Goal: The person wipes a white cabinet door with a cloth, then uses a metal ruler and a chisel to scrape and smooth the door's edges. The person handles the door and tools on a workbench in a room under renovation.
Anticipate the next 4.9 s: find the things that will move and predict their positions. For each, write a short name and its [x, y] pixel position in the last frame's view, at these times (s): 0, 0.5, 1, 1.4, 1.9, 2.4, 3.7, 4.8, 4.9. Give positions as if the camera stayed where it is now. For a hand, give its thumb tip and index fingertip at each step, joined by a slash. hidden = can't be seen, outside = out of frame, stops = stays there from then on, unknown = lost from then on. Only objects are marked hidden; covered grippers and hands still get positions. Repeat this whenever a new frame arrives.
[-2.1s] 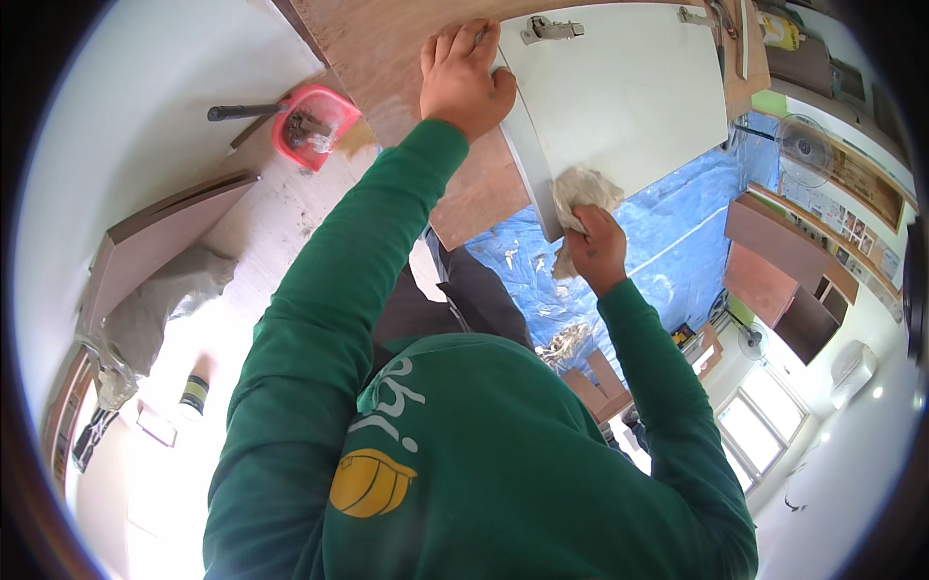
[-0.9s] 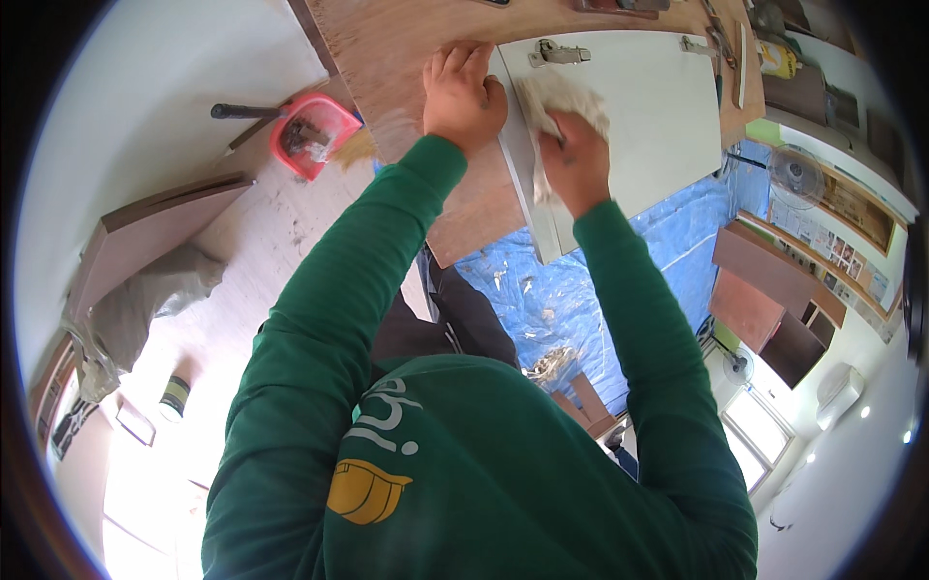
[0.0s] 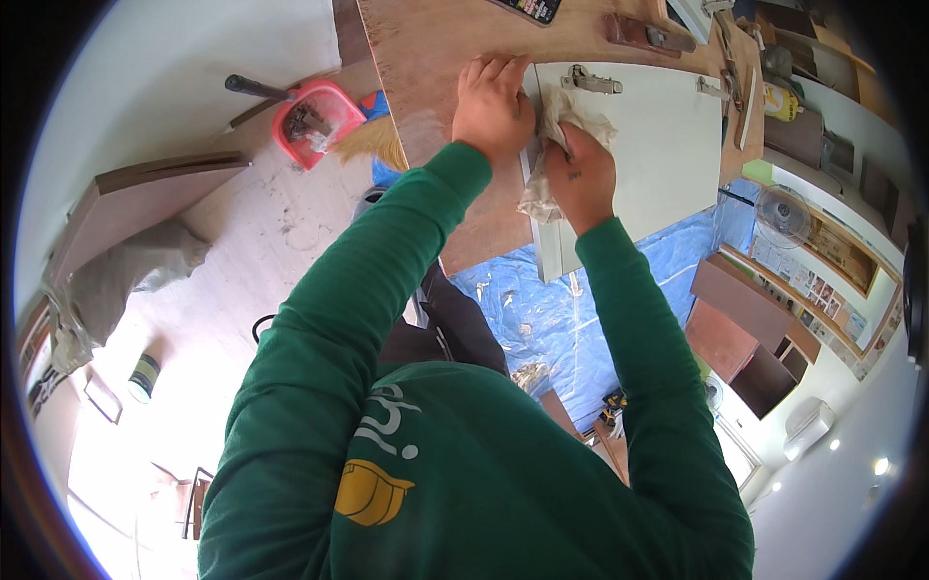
off-white wiping cloth: [563, 128] [558, 148] [575, 179] [575, 178] [569, 238] [565, 220] [613, 302] [610, 127] [624, 108]
right hand: [550, 141]/[553, 124] [556, 147]/[556, 139] [554, 196]/[558, 183] [554, 192]/[557, 180] [550, 262]/[554, 253] [540, 239]/[550, 238] [611, 307]/[618, 303] [581, 114]/[588, 110] [598, 95]/[604, 90]

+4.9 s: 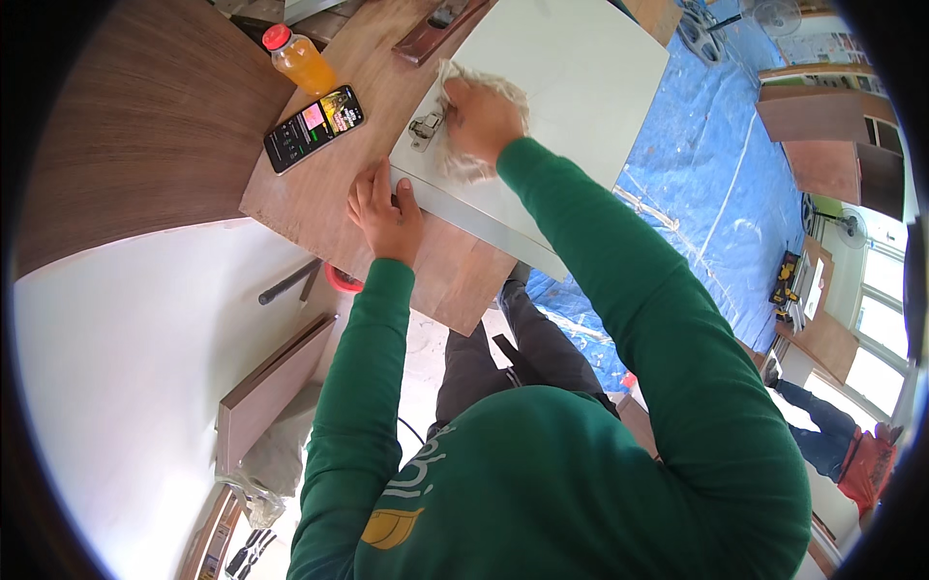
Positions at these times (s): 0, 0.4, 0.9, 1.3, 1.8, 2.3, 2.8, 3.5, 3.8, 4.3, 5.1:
off-white wiping cloth: [482, 96] [555, 218] [517, 188] [621, 228] [637, 169] [665, 96] [649, 134] [699, 39] [699, 67] [707, 45] [694, 29]
left hand: [406, 184]/[386, 159] [402, 184]/[383, 160] [397, 181]/[380, 157] [395, 180]/[376, 157] [393, 183]/[375, 159] [395, 184]/[378, 161] [393, 187]/[376, 164] [377, 196]/[358, 172] [506, 189]/[459, 137] [517, 198]/[453, 137] [519, 199]/[453, 139]
right hand: [453, 111]/[454, 101] [541, 246]/[537, 228] [461, 223]/[452, 202] [588, 252]/[591, 238] [597, 190]/[597, 173] [623, 110]/[620, 95] [601, 164]/[603, 148] [650, 48]/[653, 44] [634, 97]/[637, 90] [650, 56]/[650, 58] [621, 55]/[616, 50]

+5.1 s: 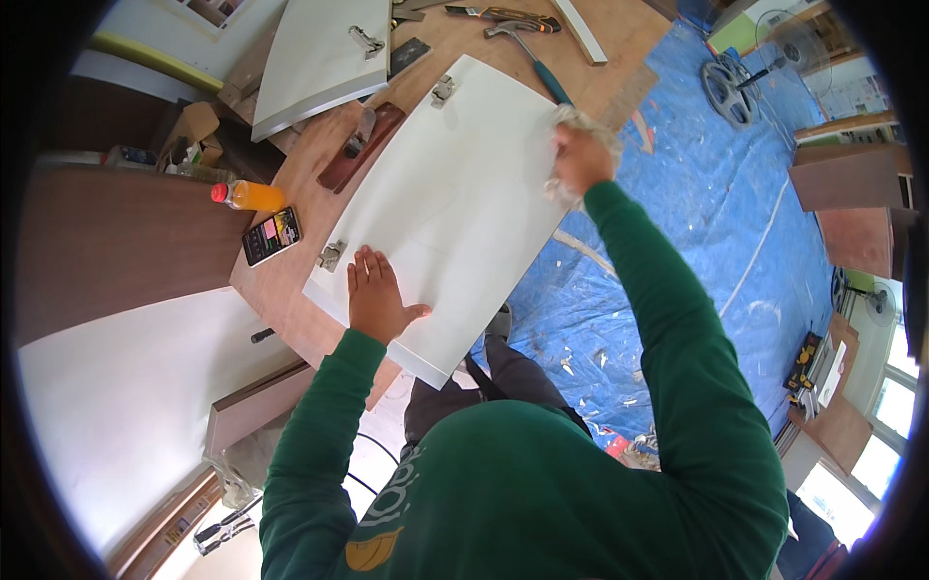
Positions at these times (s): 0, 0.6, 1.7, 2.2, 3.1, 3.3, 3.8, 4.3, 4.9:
off-white wiping cloth: [578, 133] [587, 139] [515, 142] [523, 178] [644, 9] [594, 15] [607, 18] stops
left hand: [427, 309]/[375, 253] [433, 303]/[383, 249] [422, 323]/[369, 266] [411, 329]/[359, 271] [427, 325]/[370, 301] [498, 355]/[494, 339] [542, 356]/[535, 328] unknown
right hand: [560, 152]/[557, 147] [576, 162]/[577, 155] [508, 133]/[502, 126] [531, 183]/[525, 171] [646, 22]/[645, 12] [600, 12]/outside [624, 256]/[629, 250] [648, 247]/[653, 255] [623, 293]/[619, 299]

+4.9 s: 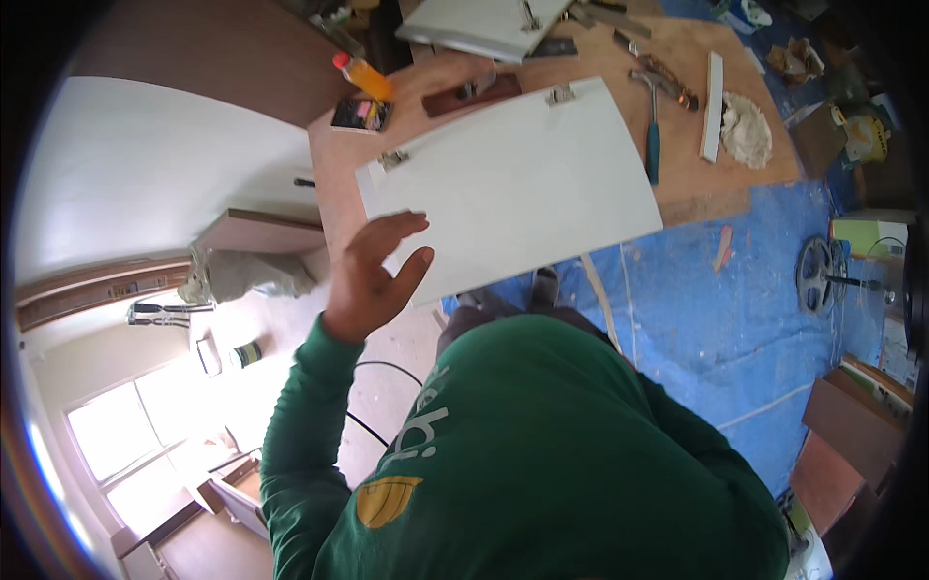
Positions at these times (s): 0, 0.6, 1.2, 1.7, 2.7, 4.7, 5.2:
left hand: [422, 254]/[421, 229] [431, 336]/[430, 313] [423, 313]/[401, 307] [412, 317]/[409, 315] [457, 299]/[466, 316] [458, 314]/[461, 284] [418, 332]/[416, 302]
right hand: [596, 355]/[590, 358] [607, 279]/[611, 281] [617, 243]/[625, 263] [626, 240]/[631, 260] [630, 265]/[631, 279] [612, 323]/[616, 320] [622, 329]/[622, 329]

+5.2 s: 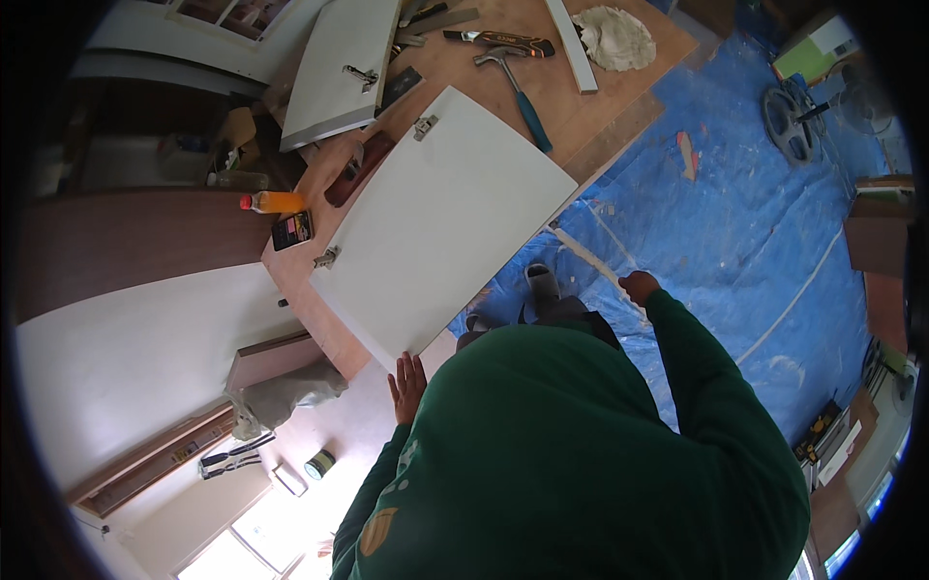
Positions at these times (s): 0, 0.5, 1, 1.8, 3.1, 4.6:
metal ruler: [444, 20] [444, 20] [444, 20] [444, 20] [444, 20] outside
left hand: [428, 381]/[413, 357] [427, 392]/[401, 368] [424, 395]/[399, 370] [437, 381]/[436, 391] [442, 431]/[443, 431] [513, 425]/[527, 424]
right hand: [620, 288]/[621, 287] [619, 305]/[619, 307] [612, 294]/[622, 303] [613, 328]/[619, 320] [581, 136]/[593, 140] [476, 13]/[475, 15]

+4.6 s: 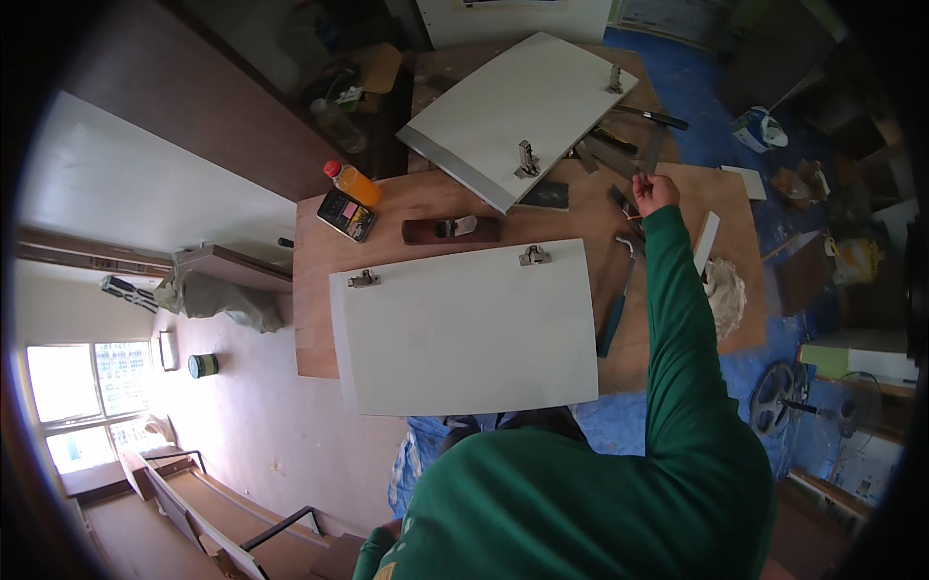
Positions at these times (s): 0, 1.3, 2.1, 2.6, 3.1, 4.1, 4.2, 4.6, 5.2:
metal ruler: [652, 154] [467, 573] [404, 488] [426, 450] [385, 423] [407, 441] [408, 439] [430, 437] [413, 430]
left hand: [413, 503]/[422, 507] [304, 404]/[300, 404] [452, 362]/[465, 354] [470, 353]/[495, 331] [471, 354]/[495, 330] unknown
right hand: [649, 174]/[647, 173] [490, 550]/[469, 536] [421, 477]/[432, 468] [452, 436]/[451, 430] [370, 410]/[370, 415] [435, 420]/[435, 416] [437, 420]/[436, 415] [465, 419]/[465, 418] [438, 424]/[445, 420]

